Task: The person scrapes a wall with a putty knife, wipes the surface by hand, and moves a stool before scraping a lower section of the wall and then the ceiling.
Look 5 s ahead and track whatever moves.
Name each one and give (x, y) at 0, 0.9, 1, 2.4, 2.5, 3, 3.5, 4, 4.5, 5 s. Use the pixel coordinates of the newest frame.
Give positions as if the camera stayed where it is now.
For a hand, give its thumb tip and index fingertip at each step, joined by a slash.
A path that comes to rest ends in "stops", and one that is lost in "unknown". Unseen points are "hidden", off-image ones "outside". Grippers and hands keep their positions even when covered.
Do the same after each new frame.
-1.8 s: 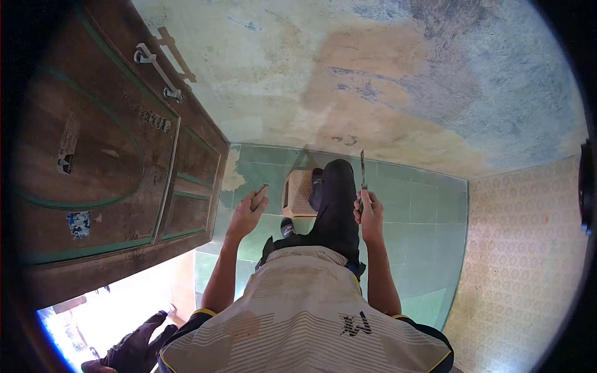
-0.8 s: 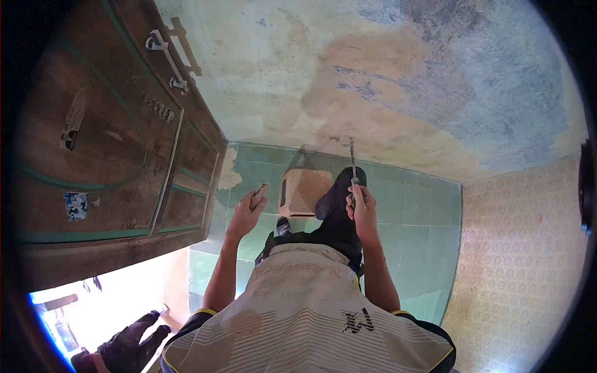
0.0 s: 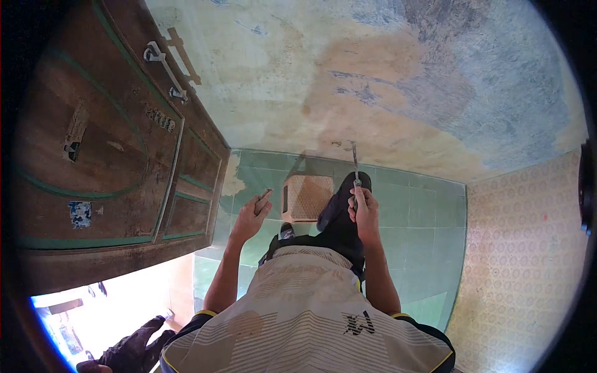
green-handled putty knife: (356, 175) (359, 181) (359, 180) (343, 169) (344, 166) (358, 173) (363, 157) (352, 171) (358, 171) (357, 166)
folded piece of sandpaper: (263, 200) (265, 198) (265, 197) (254, 196) (260, 195) (303, 186) (275, 176) (263, 203) (265, 183) (266, 185)
left hand: (269, 204)/(267, 195) (272, 203)/(267, 196) (272, 202)/(267, 195) (261, 199)/(257, 193) (266, 198)/(261, 192) (310, 190)/(301, 185) (281, 180)/(273, 174) (270, 204)/(264, 207) (270, 186)/(267, 175) (274, 189)/(268, 188)
right hand: (359, 188)/(352, 194) (360, 191)/(353, 196) (359, 191)/(353, 196) (345, 178)/(339, 184) (347, 176)/(341, 183) (359, 181)/(353, 187) (364, 166)/(357, 175) (353, 180)/(347, 188) (360, 180)/(353, 187) (359, 175)/(353, 184)

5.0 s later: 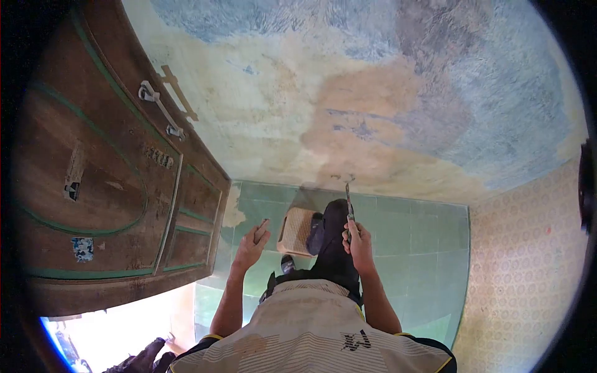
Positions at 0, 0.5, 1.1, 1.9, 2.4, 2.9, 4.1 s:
green-handled putty knife: (350, 212) (359, 184) (505, 22) outside outside outside hidden
folded piece of sandpaper: (260, 230) (280, 196) outside outside outside outside hidden
left hand: (268, 235)/(263, 233) (289, 201)/(282, 197) outside outside outside outside unknown
right hand: (351, 221)/(345, 229) (355, 195)/(354, 203) (495, 22)/(486, 21) outside outside outside unknown

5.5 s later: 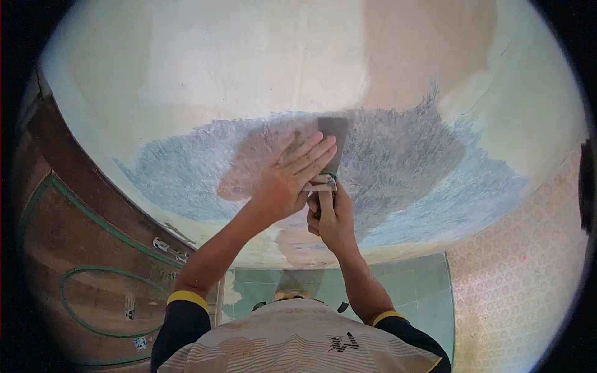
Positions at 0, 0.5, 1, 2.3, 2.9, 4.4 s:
green-handled putty knife: (330, 163) (333, 161) (327, 169) (323, 156) (326, 158) (347, 167)
folded piece of sandpaper: hidden (324, 180) (316, 188) (316, 174) (319, 176) (342, 187)
right hand: (323, 183)/(315, 191) (325, 182)/(320, 189) (321, 196)/(337, 165) (318, 186)/(338, 156) (319, 182)/(338, 152) (346, 190)/(358, 159)

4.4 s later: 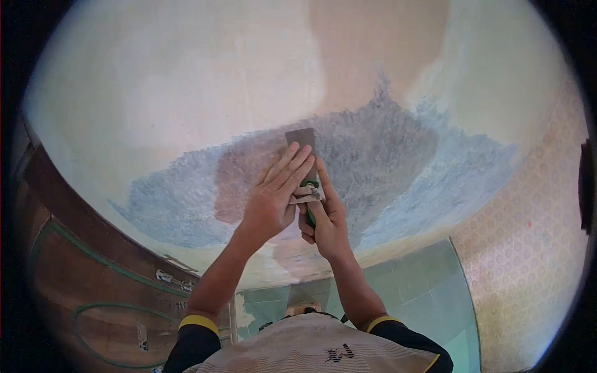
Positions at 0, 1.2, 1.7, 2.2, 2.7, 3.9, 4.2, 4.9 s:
green-handled putty knife: (309, 174) (293, 169) (295, 176) (289, 171) (287, 168) (290, 165) (288, 158) (290, 173)
folded piece of sandpaper: (307, 194) (290, 189) (295, 191) (290, 187) (286, 181) (289, 177) (285, 169) (290, 187)
left hand: (299, 194)/(312, 157) (300, 180)/(297, 151) (306, 185)/(301, 155) (297, 184)/(295, 151) (293, 171)/(294, 143) (302, 172)/(295, 144) (292, 158)/(292, 137) (296, 175)/(293, 154)
right hand: (311, 196)/(320, 164) (297, 183)/(301, 154) (302, 188)/(304, 159) (295, 193)/(299, 155) (291, 186)/(297, 153) (296, 184)/(299, 151) (293, 177)/(300, 143) (294, 189)/(299, 158)

